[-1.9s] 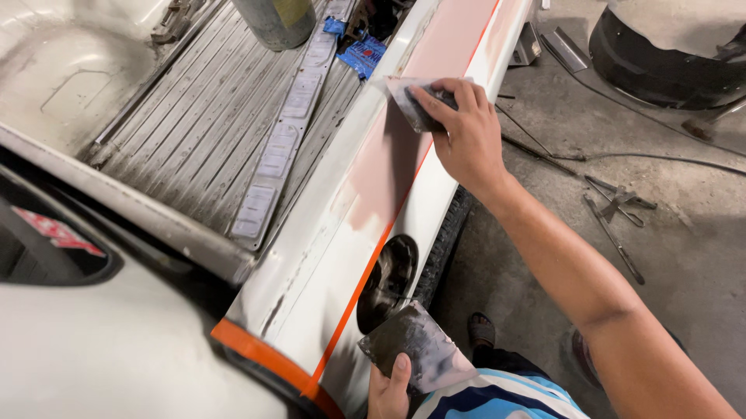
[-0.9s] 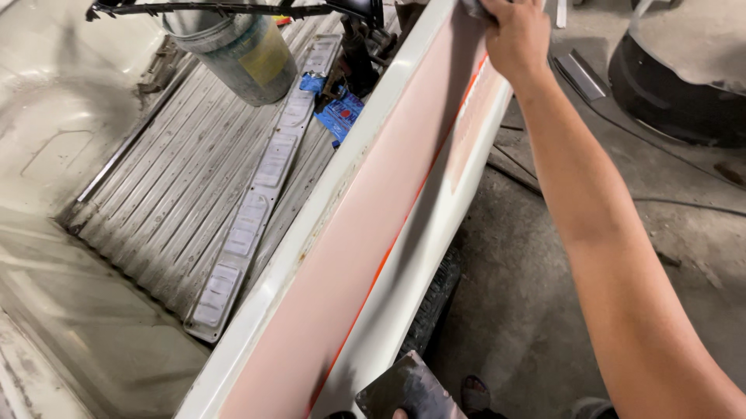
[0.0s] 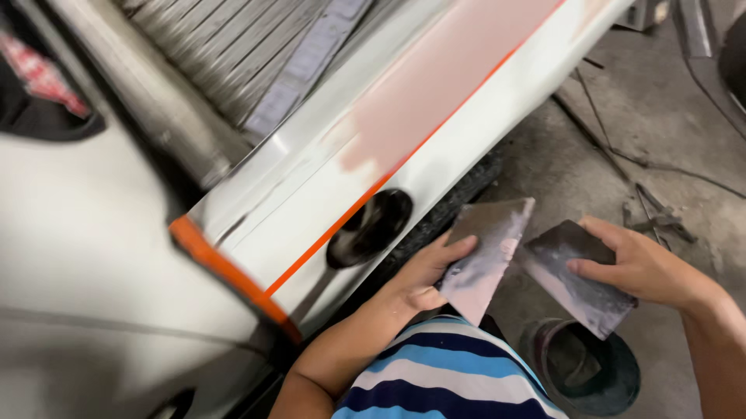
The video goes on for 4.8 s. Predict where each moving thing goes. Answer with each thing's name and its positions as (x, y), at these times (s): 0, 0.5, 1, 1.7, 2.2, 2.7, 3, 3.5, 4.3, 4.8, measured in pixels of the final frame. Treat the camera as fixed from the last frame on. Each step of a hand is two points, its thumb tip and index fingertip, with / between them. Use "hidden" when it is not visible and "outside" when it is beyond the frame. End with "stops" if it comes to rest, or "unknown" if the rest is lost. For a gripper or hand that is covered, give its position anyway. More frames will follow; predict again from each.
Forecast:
metal putty spreader with a blob of pink filler: (485, 256) (296, 354) (328, 341) (449, 346) (519, 325) (595, 324) (626, 237) (594, 99) (705, 15) (593, 36)
dark metal putty spreader with a pink-smeared edge: (579, 277) (370, 199) (483, 163) (536, 351) (582, 410) (730, 402) (714, 301) (710, 216) outside (604, 94)
left hand: (469, 236)/(487, 220) (274, 354)/(295, 322) (303, 338)/(322, 314) (436, 346)/(453, 326) (509, 323)/(502, 292) (580, 316)/(603, 319) (615, 230)/(621, 224) (597, 91)/(585, 94) (715, 8)/(694, 26) (587, 45)/(597, 30)
right hand: (562, 260)/(574, 219) (380, 215)/(337, 196) (476, 172)/(482, 157) (545, 382)/(521, 351) outside outside/(715, 411) (729, 332)/(711, 295) (728, 217)/(714, 211) outside (605, 89)/(591, 90)

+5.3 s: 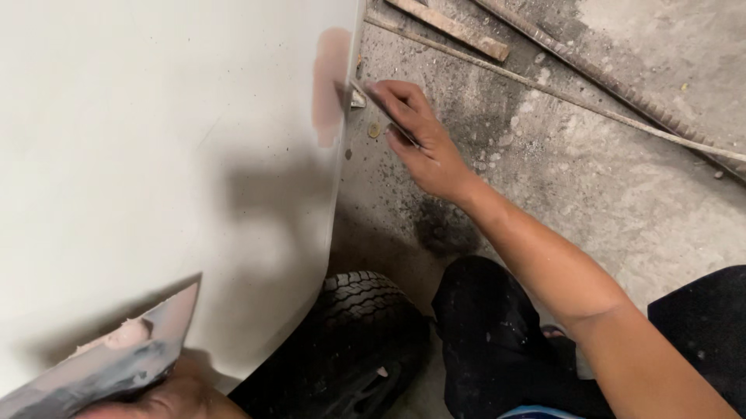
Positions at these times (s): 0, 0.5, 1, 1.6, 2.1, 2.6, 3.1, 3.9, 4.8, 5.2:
metal putty spreader with a blob of pink filler: (117, 367) (118, 364) (115, 357) (118, 356) (118, 356) (123, 356) (388, 198) (308, 225) hidden outside
dark metal putty spreader with a pink-smeared edge: (385, 113) (348, 103) (342, 95) (334, 166) (349, 59) (405, 91) (458, 276) (562, 164) hidden hidden
left hand: (61, 385)/(35, 342) (75, 389)/(48, 349) (81, 381)/(55, 346) (96, 364)/(70, 335) (100, 359)/(75, 335) (119, 342)/(97, 321) (368, 207)/(383, 180) (295, 239)/(300, 230) unknown
right hand: (391, 133)/(369, 93) (365, 120)/(326, 92) (359, 118)/(318, 84) (357, 187)/(312, 160) (360, 83)/(330, 43) (405, 117)/(409, 66) (453, 298)/(421, 294) (567, 186)/(530, 171) unknown

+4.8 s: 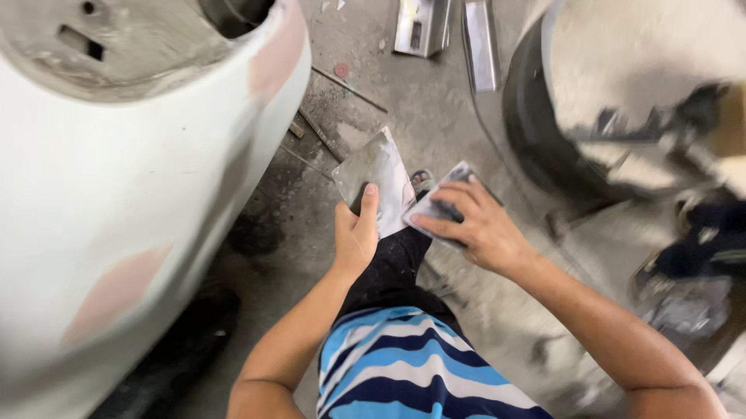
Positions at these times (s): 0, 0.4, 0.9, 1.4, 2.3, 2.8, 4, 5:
metal putty spreader with a blob of pink filler: (375, 184) (384, 205) (402, 216) (420, 257) (320, 244) stops
dark metal putty spreader with a pink-smeared edge: (449, 206) (479, 71) (388, 159) (402, 207) (246, 175) (229, 165) (246, 149) (212, 179)
left hand: (371, 187)/(378, 205) (367, 207)/(369, 202) (405, 233)/(402, 222) (425, 265)/(442, 242) (325, 245)/(324, 233) (326, 251)/(319, 243) (322, 245)/(322, 233) (324, 248)/(328, 235)
right hand: (458, 240)/(415, 227) (488, 65)/(460, 54) (397, 136)/(402, 185) (412, 186)/(430, 225) (266, 163)/(259, 174) (258, 152)/(245, 160) (269, 144)/(256, 149) (235, 164)/(229, 172)

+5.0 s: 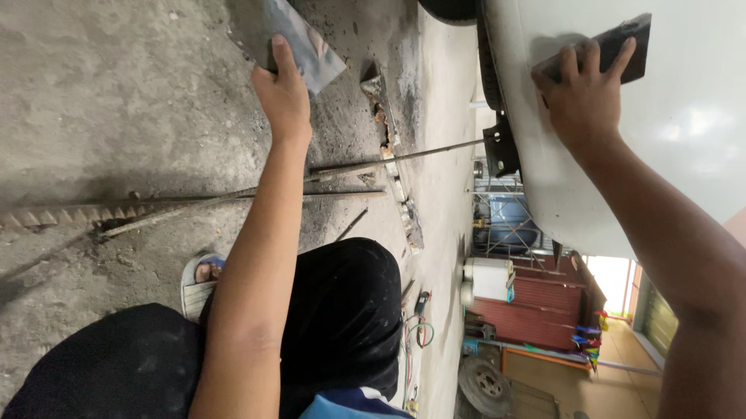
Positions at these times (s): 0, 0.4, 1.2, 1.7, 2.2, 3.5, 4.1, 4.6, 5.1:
metal putty spreader with a blob of pink filler: (288, 41) (291, 52) (290, 57) (297, 54) (297, 62) (302, 62) (342, 70) (395, 171) (375, 156)
dark metal putty spreader with a pink-smeared edge: (598, 58) (605, 135) (621, 61) (619, 111) (601, 65) (600, 67) (563, 172) (472, 220) (423, 249)
left hand: (280, 41)/(291, 79) (279, 43)/(293, 77) (281, 48)/(301, 69) (293, 51)/(300, 89) (290, 55)/(305, 88) (301, 55)/(313, 81) (332, 71)/(339, 81) (391, 162)/(403, 170) (370, 143)/(362, 144)
right hand: (550, 93)/(542, 79) (567, 163)/(553, 149) (579, 97)/(567, 91) (584, 140)/(553, 119) (559, 92)/(543, 74) (563, 97)/(545, 77) (536, 193)/(517, 161) (462, 251)/(468, 206) (429, 246)/(426, 238)

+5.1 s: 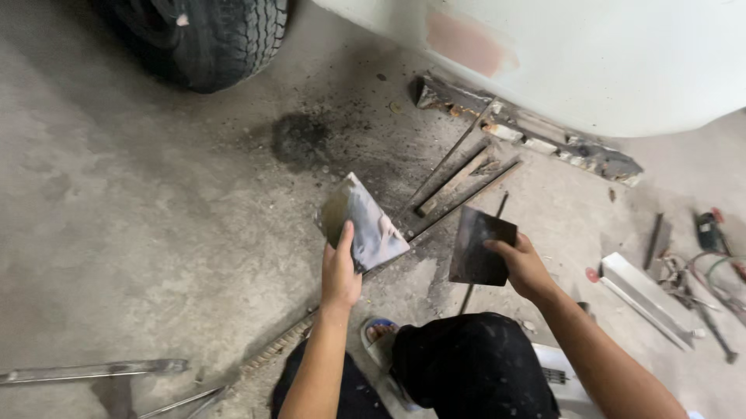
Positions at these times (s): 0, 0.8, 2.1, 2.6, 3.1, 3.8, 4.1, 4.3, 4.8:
metal putty spreader with a blob of pink filler: (362, 225) (401, 236) hidden hidden hidden hidden hidden hidden hidden
dark metal putty spreader with a pink-smeared edge: (483, 247) (535, 266) hidden hidden outside outside outside outside outside
left hand: (343, 228)/(354, 221) (394, 234)/(396, 222) unknown
right hand: (485, 241)/(481, 234) (540, 268)/(526, 246) unknown

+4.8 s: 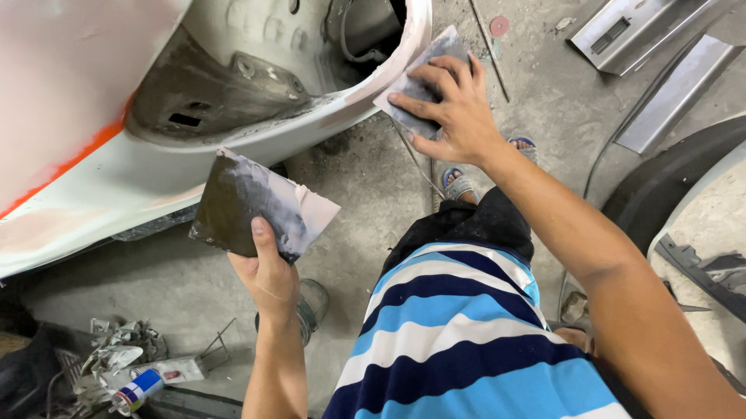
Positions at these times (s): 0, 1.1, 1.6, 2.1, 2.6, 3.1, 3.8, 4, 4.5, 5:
metal putty spreader with a blob of pink filler: (262, 208) (271, 210) (271, 210) (269, 207) (276, 208) (285, 201) (294, 192) (295, 189) (305, 185) (306, 184)
dark metal putty spreader with a pink-smeared edge: (424, 84) (395, 110) (393, 105) (406, 89) (405, 109) (417, 71) (420, 56) (423, 65) (438, 44) (423, 80)
left hand: (259, 221)/(257, 197) (267, 222)/(260, 196) (266, 222)/(260, 198) (265, 221)/(259, 197) (271, 220)/(263, 194) (281, 213)/(276, 190) (290, 205)/(279, 181) (292, 201)/(281, 179) (303, 198)/(290, 175) (304, 197)/(292, 175)
right hand: (411, 139)/(393, 101) (367, 156)/(361, 117) (362, 151)/(357, 111) (379, 144)/(374, 103) (381, 158)/(375, 123) (403, 129)/(391, 91) (412, 117)/(398, 83) (413, 125)/(398, 90) (417, 100)/(412, 60) (401, 137)/(390, 98)

